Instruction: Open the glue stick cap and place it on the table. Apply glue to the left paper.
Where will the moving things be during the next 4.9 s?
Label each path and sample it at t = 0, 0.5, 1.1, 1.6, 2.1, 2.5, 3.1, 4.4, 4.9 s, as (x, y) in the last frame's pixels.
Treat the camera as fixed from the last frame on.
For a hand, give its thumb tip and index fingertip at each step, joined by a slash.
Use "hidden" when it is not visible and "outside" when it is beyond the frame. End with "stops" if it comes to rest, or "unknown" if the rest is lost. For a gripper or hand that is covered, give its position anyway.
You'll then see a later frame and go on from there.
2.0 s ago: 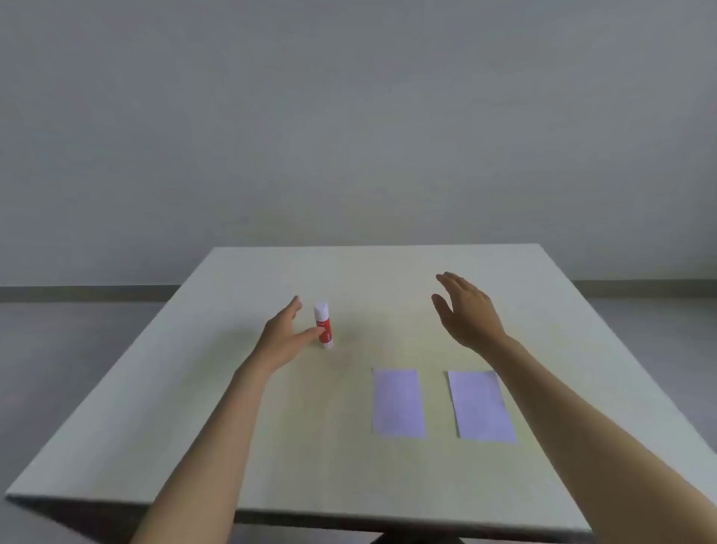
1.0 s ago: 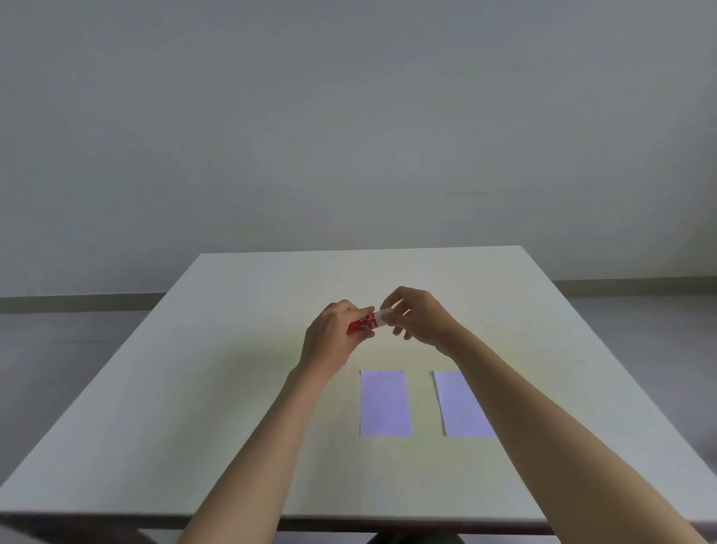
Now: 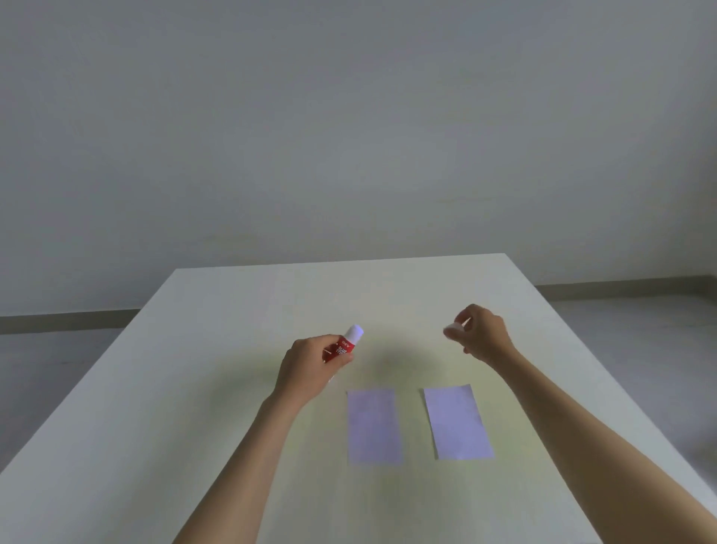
red and white glue stick: (343, 347) (344, 340) (374, 344) (378, 379) (378, 397) (425, 331) (376, 379) (364, 387) (362, 419)
small white glue cap: (454, 330) (494, 347) (496, 353) stops
left hand: (353, 350)/(347, 358) (348, 337)/(345, 337) (377, 341)/(380, 342) (378, 351)/(387, 357) (382, 374)/(388, 374) (358, 425)/(359, 361) (362, 448)/(357, 381) stops
right hand: (449, 330)/(456, 327) (502, 345)/(493, 340) (370, 367)/(387, 356) (381, 389)/(376, 400) (375, 402)/(385, 432) (420, 336)/(421, 331) (374, 379)/(380, 389) (364, 386)/(379, 394) (360, 422)/(374, 433)

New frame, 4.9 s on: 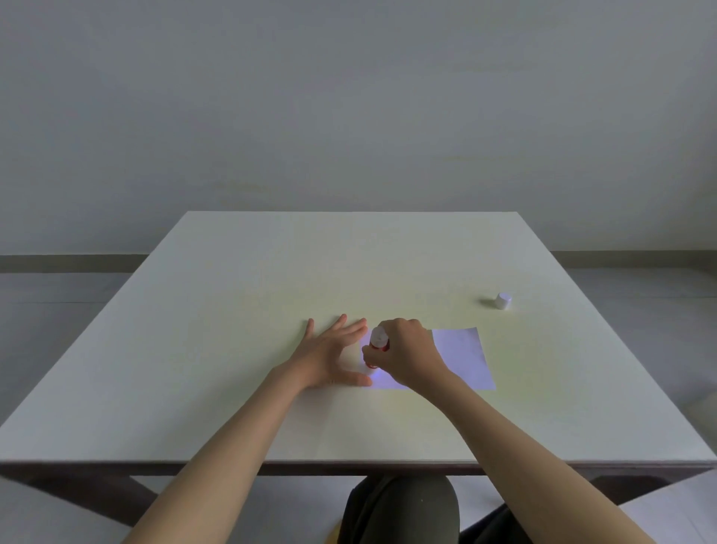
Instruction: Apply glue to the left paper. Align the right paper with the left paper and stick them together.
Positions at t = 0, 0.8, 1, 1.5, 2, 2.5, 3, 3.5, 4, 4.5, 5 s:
red and white glue stick: (375, 350) (378, 330) (381, 331) (412, 321) (406, 334) (414, 357) (435, 314) (406, 327) (338, 279) (314, 287) (313, 287)
light purple paper sheet: (463, 358) (463, 358) (463, 358) (463, 358) (463, 358) (463, 358) (463, 358) (463, 358) (463, 358) (463, 358) (460, 323)
left hand: (374, 378)/(370, 322) (371, 379)/(369, 322) (372, 379)/(370, 323) (372, 380)/(365, 322) (373, 380)/(364, 321) (373, 382)/(365, 321) (371, 380)/(363, 323) (394, 327)/(400, 319) (340, 280)/(344, 291) (312, 282)/(317, 301) (296, 278)/(285, 261)
right hand: (373, 352)/(387, 362) (375, 330)/(381, 339) (377, 334)/(388, 338) (412, 321)/(411, 336) (402, 334)/(409, 339) (410, 358)/(423, 368) (431, 311)/(432, 314) (414, 325)/(400, 332) (451, 324)/(453, 316) (470, 333)/(474, 324) (487, 307)/(485, 308)

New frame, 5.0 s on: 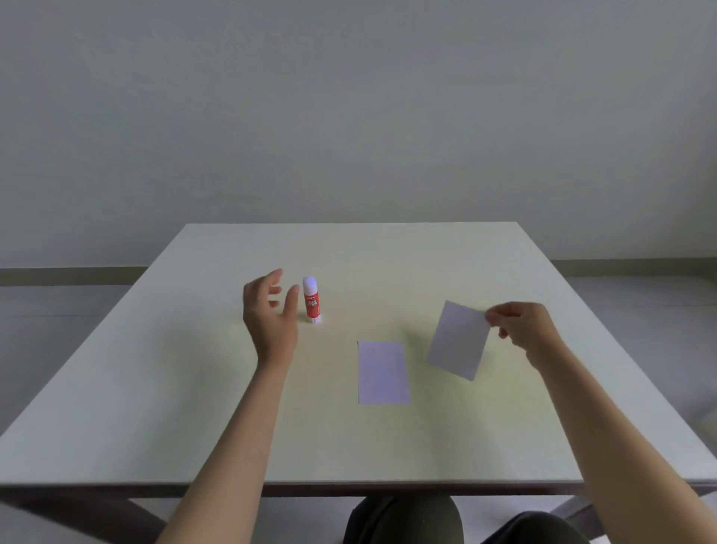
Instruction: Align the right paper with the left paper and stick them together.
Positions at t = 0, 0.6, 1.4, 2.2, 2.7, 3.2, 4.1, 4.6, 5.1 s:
light purple paper sheet: (459, 340) (400, 346) (379, 356) (382, 366) (384, 370) stops
left hand: (294, 291)/(283, 275) (375, 314)/(374, 319) (354, 341)/(358, 344) (353, 359)/(358, 362) (354, 361)/(355, 365) (368, 372)/(369, 345) (372, 390)/(369, 340) stops
right hand: (488, 319)/(486, 320) (427, 297)/(423, 300) (402, 352)/(407, 357) (406, 368)/(410, 370) (408, 368)/(414, 369) (409, 368)/(413, 368) (414, 386)/(400, 380) (417, 361)/(402, 354) (397, 423)/(373, 417)

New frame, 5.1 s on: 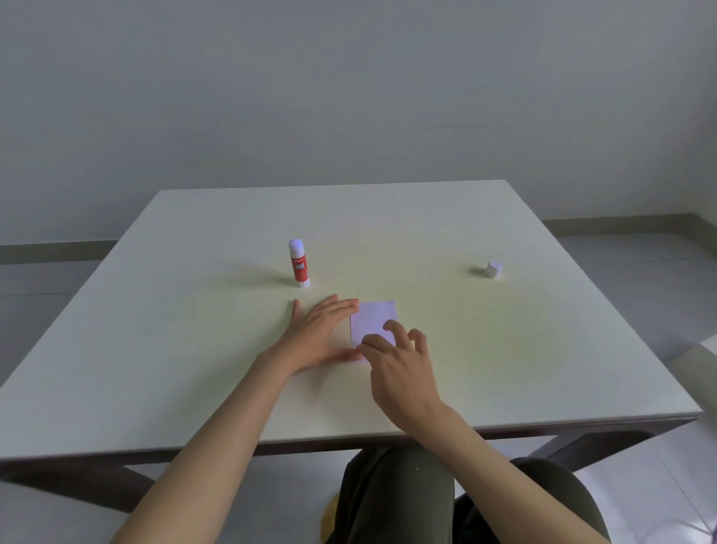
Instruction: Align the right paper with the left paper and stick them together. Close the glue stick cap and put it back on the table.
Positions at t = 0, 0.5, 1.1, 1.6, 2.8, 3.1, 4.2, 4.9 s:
red and white glue stick: (299, 264) (299, 264) (299, 264) (299, 264) (299, 264) (299, 264) (298, 256) (345, 257)
small white glue cap: (493, 269) (493, 269) (493, 269) (493, 269) (493, 269) (493, 269) (476, 262) (382, 239)
left hand: (366, 353)/(358, 302) (366, 353)/(359, 298) (367, 353)/(358, 302) (365, 352)/(359, 301) (363, 351)/(357, 303) (362, 344)/(354, 301) (306, 261)/(302, 257) (350, 262)/(353, 242)
right hand: (391, 379)/(367, 375) (368, 347)/(359, 337) (406, 378)/(383, 374) (399, 327)/(371, 307) (415, 321)/(387, 298) (412, 318)/(388, 298) (471, 263)/(474, 255) (380, 244)/(382, 229)

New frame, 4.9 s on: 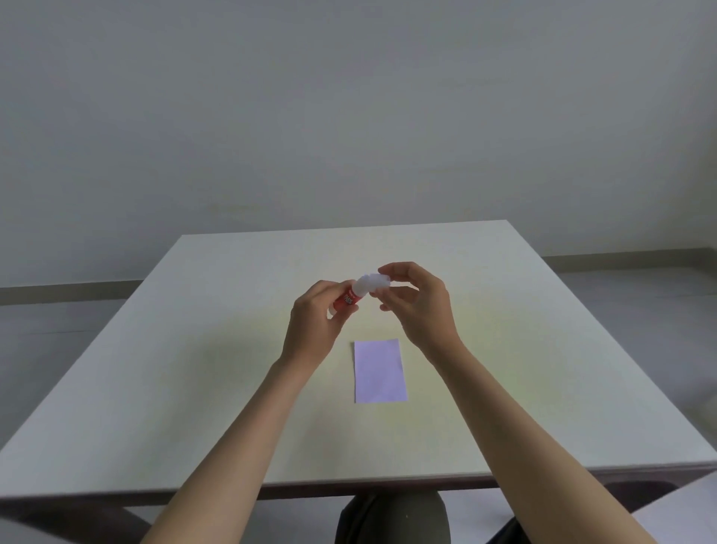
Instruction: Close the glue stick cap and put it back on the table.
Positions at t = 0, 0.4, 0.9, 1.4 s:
red and white glue stick: (347, 298) (356, 302) (366, 311) (320, 292)
small white glue cap: (379, 283) (380, 299) (389, 301) (319, 274)
left hand: (352, 304)/(355, 284) (358, 309)/(362, 287) (370, 319)/(375, 299) (326, 300)/(318, 297)
right hand: (379, 287)/(381, 273) (381, 280)/(393, 312) (378, 293)/(393, 303) (383, 301)/(394, 278)

